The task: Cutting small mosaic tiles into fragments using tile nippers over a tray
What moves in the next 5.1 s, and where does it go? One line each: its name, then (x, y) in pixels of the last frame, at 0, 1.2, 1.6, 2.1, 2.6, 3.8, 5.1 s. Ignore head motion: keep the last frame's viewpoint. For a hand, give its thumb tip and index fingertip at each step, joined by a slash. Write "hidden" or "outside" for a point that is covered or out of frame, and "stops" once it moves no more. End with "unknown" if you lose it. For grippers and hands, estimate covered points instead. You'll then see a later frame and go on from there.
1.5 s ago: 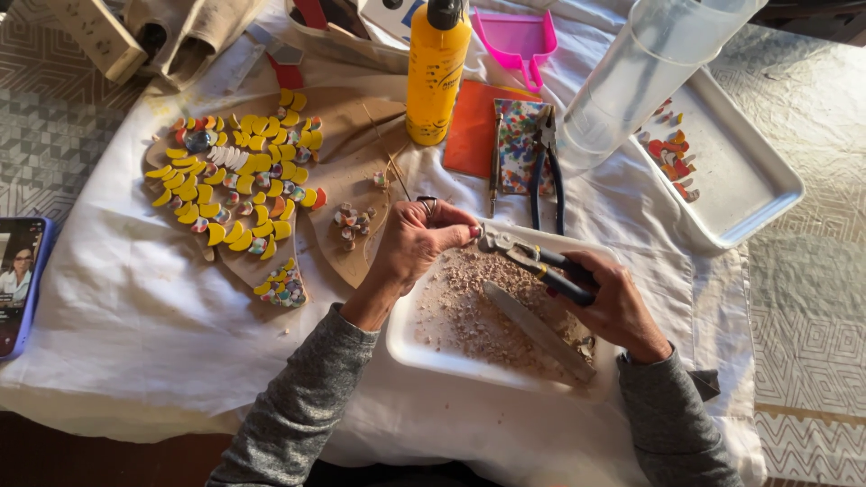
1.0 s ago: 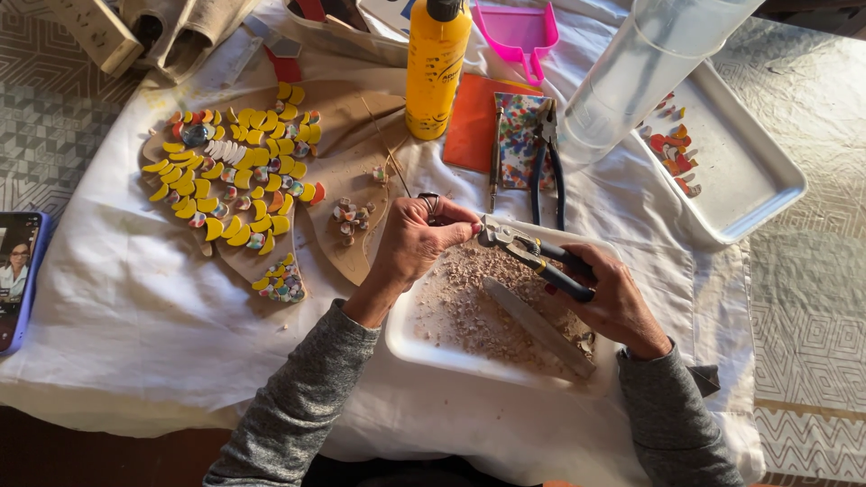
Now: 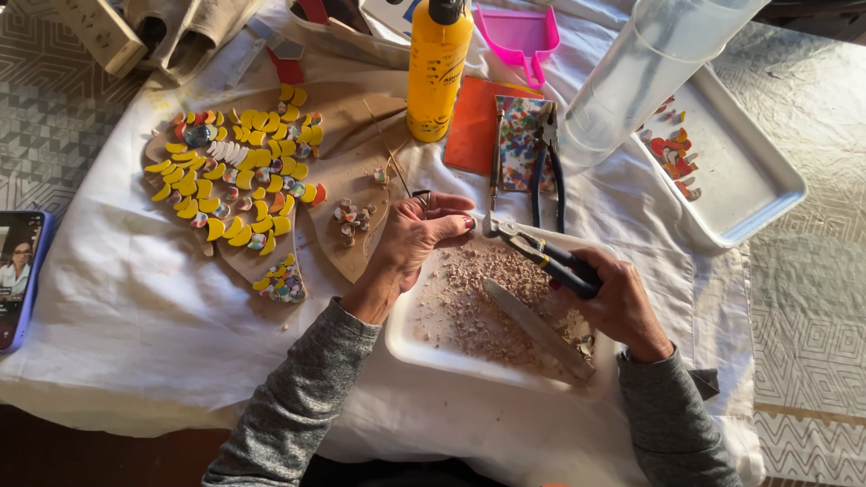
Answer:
tile nippers with black and yellow handles: (540, 253) (544, 241) (538, 251) (531, 254) (531, 253) (543, 248) (555, 231)
small ceramic tile fragment: (472, 219) (471, 218) (473, 221) (479, 227) (480, 229) (416, 192) hidden
left hand: (472, 221)/(470, 206) (470, 225)/(468, 202) (471, 226)/(476, 211) (474, 229)/(476, 214) (473, 231)/(477, 216) (416, 198)/(420, 190) (376, 175)/(385, 153)
right hand: (554, 295)/(559, 260) (558, 288)/(568, 250) (557, 297)/(564, 253) (553, 300)/(559, 252) (550, 303)/(551, 256) (559, 293)/(567, 249) (560, 276)/(578, 239)

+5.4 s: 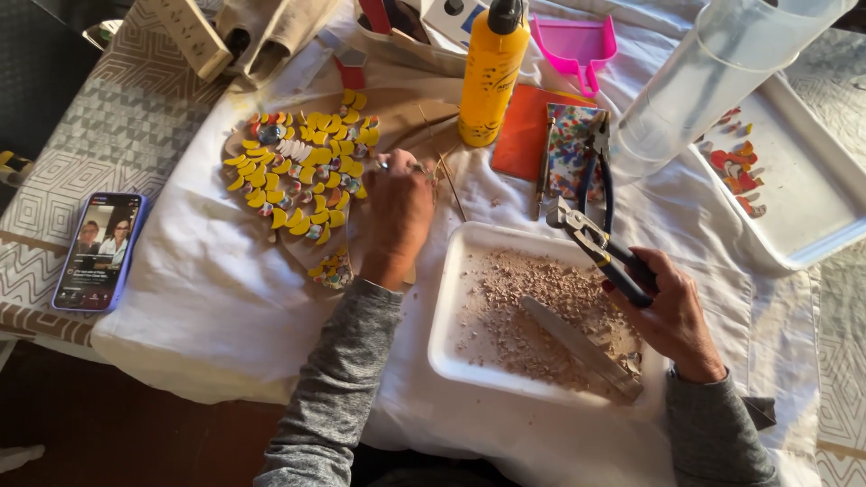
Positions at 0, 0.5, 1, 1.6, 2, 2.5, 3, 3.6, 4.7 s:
tile nippers with black and yellow handles: (598, 246) (592, 248) (587, 250) (591, 257) (583, 257) (583, 258) (583, 259) (601, 245) (580, 261)
small patterned tile piece: hidden hidden hidden (532, 225) (536, 228) (533, 231) (535, 233) (524, 248) (523, 228)
left hand: (431, 174)/(429, 174) (428, 186)/(427, 185) (433, 171)/(431, 140) (537, 228)/(530, 210) (543, 238)/(538, 221) (542, 241)/(540, 224) (542, 242)/(541, 225) (521, 255)/(531, 244) (520, 230)/(526, 217)
right hand: (603, 293)/(623, 254) (602, 299)/(620, 256) (602, 299)/(618, 258) (604, 305)/(621, 264) (601, 306)/(619, 260) (599, 308)/(612, 267) (595, 307)/(611, 265) (601, 294)/(626, 263) (598, 310)/(612, 267)

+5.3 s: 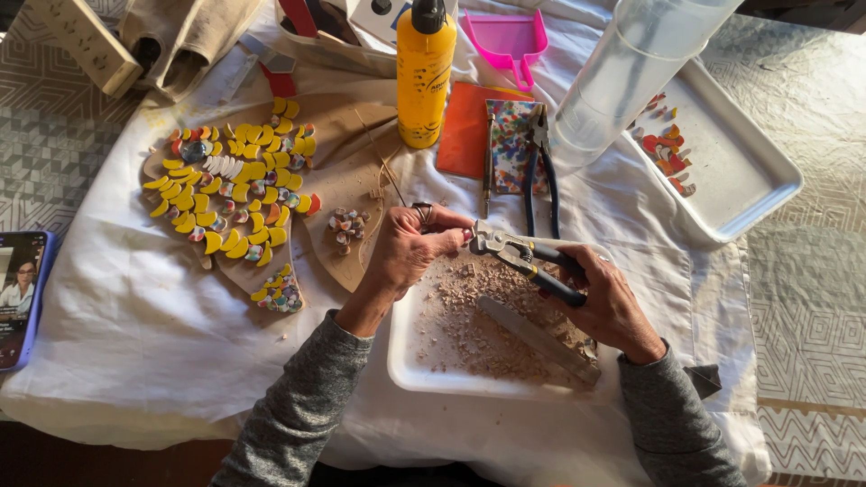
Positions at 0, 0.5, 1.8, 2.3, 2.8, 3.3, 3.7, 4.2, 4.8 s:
left hand: (472, 235)/(472, 222) (469, 237)/(471, 224) (466, 239)/(472, 226) (465, 244)/(472, 231) (463, 232)/(466, 219) (469, 238)/(468, 221) (470, 241)/(469, 225) (468, 238)/(468, 223) (468, 234)/(460, 208)

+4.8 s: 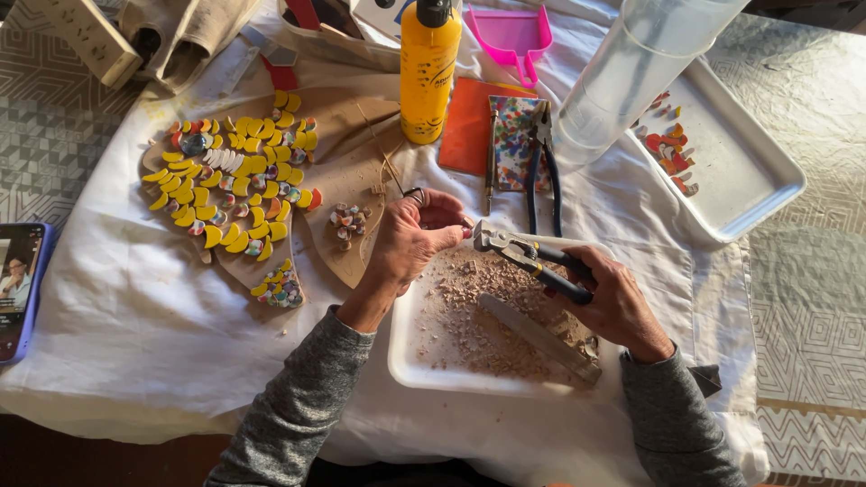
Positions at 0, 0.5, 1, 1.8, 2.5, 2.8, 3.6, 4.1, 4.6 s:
left hand: (471, 231)/(465, 205) (468, 231)/(471, 216) (469, 232)/(474, 220) stops

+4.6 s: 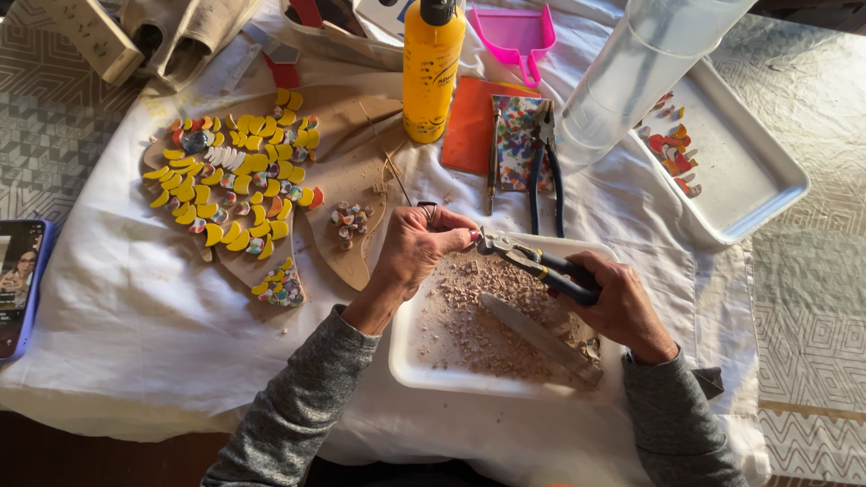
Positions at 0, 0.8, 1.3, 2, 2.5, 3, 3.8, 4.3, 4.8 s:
tile nippers with black and yellow handles: (536, 260) (552, 244) (545, 252) (535, 257) (534, 260) (544, 254) (545, 248) (570, 230) (557, 240)
left hand: (475, 235)/(476, 224) (475, 222)/(470, 218) (474, 223)/(472, 216) (479, 231)/(475, 222) (477, 235)/(474, 223) (470, 216)/(469, 216) (339, 181)/(358, 184) (461, 226)/(464, 225) (488, 250)/(479, 254)
right hand: (558, 303)/(561, 263) (564, 292)/(573, 255) (558, 297)/(567, 255) (555, 301)/(561, 256) (560, 303)/(561, 264) (561, 298)/(568, 261) (557, 286)/(567, 254) (573, 271)/(590, 242) (565, 281)/(582, 244)

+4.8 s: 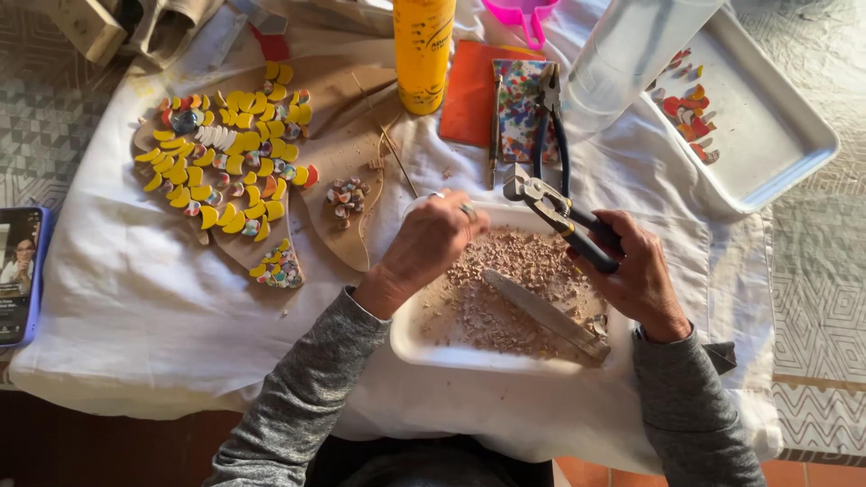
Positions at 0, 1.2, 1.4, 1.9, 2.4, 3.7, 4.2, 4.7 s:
tile nippers with black and yellow handles: (559, 216) (536, 229) stops
left hand: (486, 228)/(478, 233) (473, 213)/(477, 197) (472, 216)/(477, 200) (470, 221)/(476, 209) (471, 208)/(475, 195) (474, 217)/(475, 200) (472, 218)/(473, 204) (472, 210)/(470, 196)
right hand: (567, 258)/(585, 220) (560, 273)/(572, 226) (559, 275)/(570, 228) (558, 276)/(566, 234) stops

